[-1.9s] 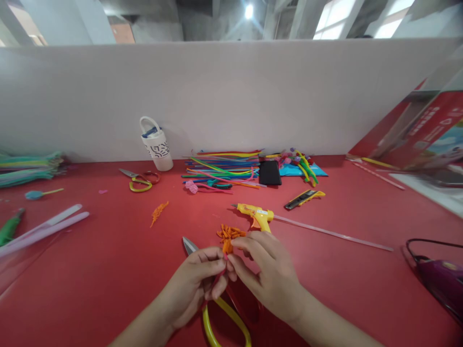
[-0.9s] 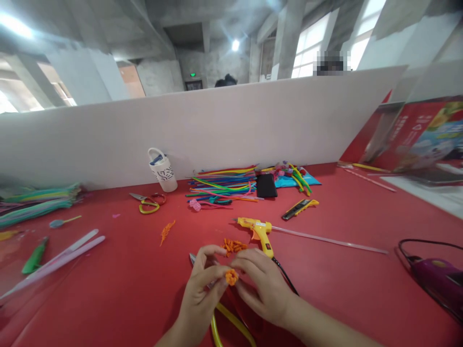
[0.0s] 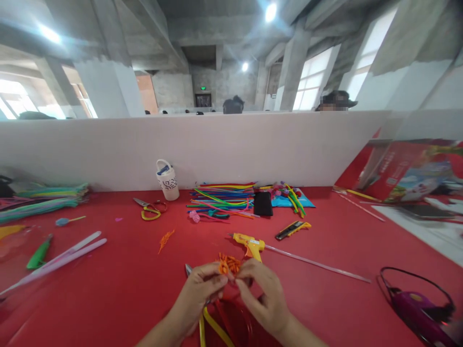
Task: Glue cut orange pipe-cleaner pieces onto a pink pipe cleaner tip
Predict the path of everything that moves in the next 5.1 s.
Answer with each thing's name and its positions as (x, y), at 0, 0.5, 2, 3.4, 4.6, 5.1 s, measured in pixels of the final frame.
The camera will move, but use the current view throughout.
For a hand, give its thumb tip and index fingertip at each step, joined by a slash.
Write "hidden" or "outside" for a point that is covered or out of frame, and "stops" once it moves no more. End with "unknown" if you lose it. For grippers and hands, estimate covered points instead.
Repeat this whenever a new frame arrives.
pink pipe cleaner with orange tip: (226, 273) (225, 266) (218, 272) (207, 278) stops
yellow hot glue gun: (251, 244) (251, 244) (250, 244) (246, 265) hidden (243, 268)
left hand: (231, 276)/(233, 282) (230, 265)/(227, 281) (214, 276)/(224, 281) (208, 257)/(207, 265) stops
right hand: (240, 280)/(237, 286) (238, 261)/(231, 255) (254, 251)/(259, 258) (236, 274)/(237, 278) unknown

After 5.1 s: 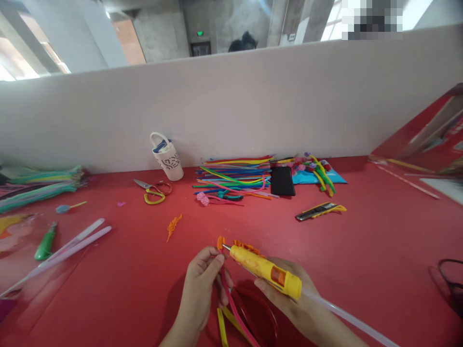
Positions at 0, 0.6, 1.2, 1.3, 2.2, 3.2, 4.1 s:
pink pipe cleaner with orange tip: (223, 275) (222, 274) (214, 267) (217, 270) (231, 273) (239, 280) (244, 293)
yellow hot glue gun: (268, 272) (273, 257) (278, 244) (283, 236) (272, 231) stops
left hand: (223, 253)/(222, 260) (222, 252)/(222, 260) (212, 246)/(211, 254) (215, 248)/(214, 255) (230, 255)/(229, 265) (240, 264)/(240, 273) (248, 276)/(247, 286)

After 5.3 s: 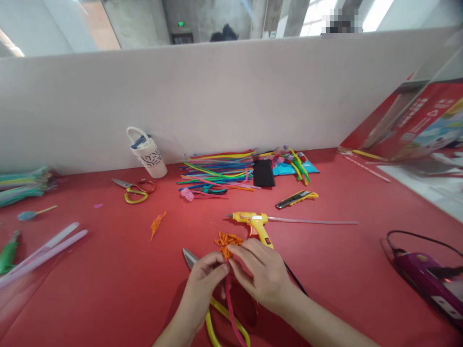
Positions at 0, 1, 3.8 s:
pink pipe cleaner with orange tip: (228, 280) (228, 265) (288, 216)
white tumbler with blue lid latch: (150, 157) (150, 157) (192, 226)
left hand: (230, 264)/(230, 269) (231, 263)/(236, 266) (201, 237)/(177, 214)
right hand: (236, 260)/(228, 250) (236, 264)/(229, 254) (277, 231)/(270, 224)

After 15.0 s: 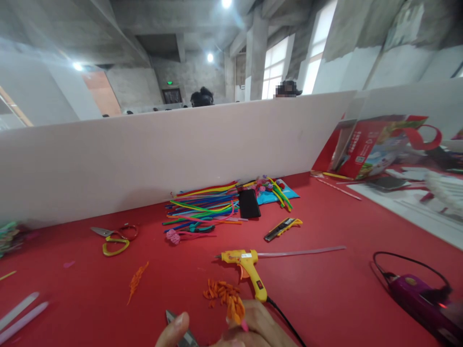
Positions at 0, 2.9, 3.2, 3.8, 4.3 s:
pink pipe cleaner with orange tip: hidden hidden (270, 250) (265, 246) (260, 248)
white tumbler with blue lid latch: hidden (222, 305) (149, 252) (152, 254) hidden

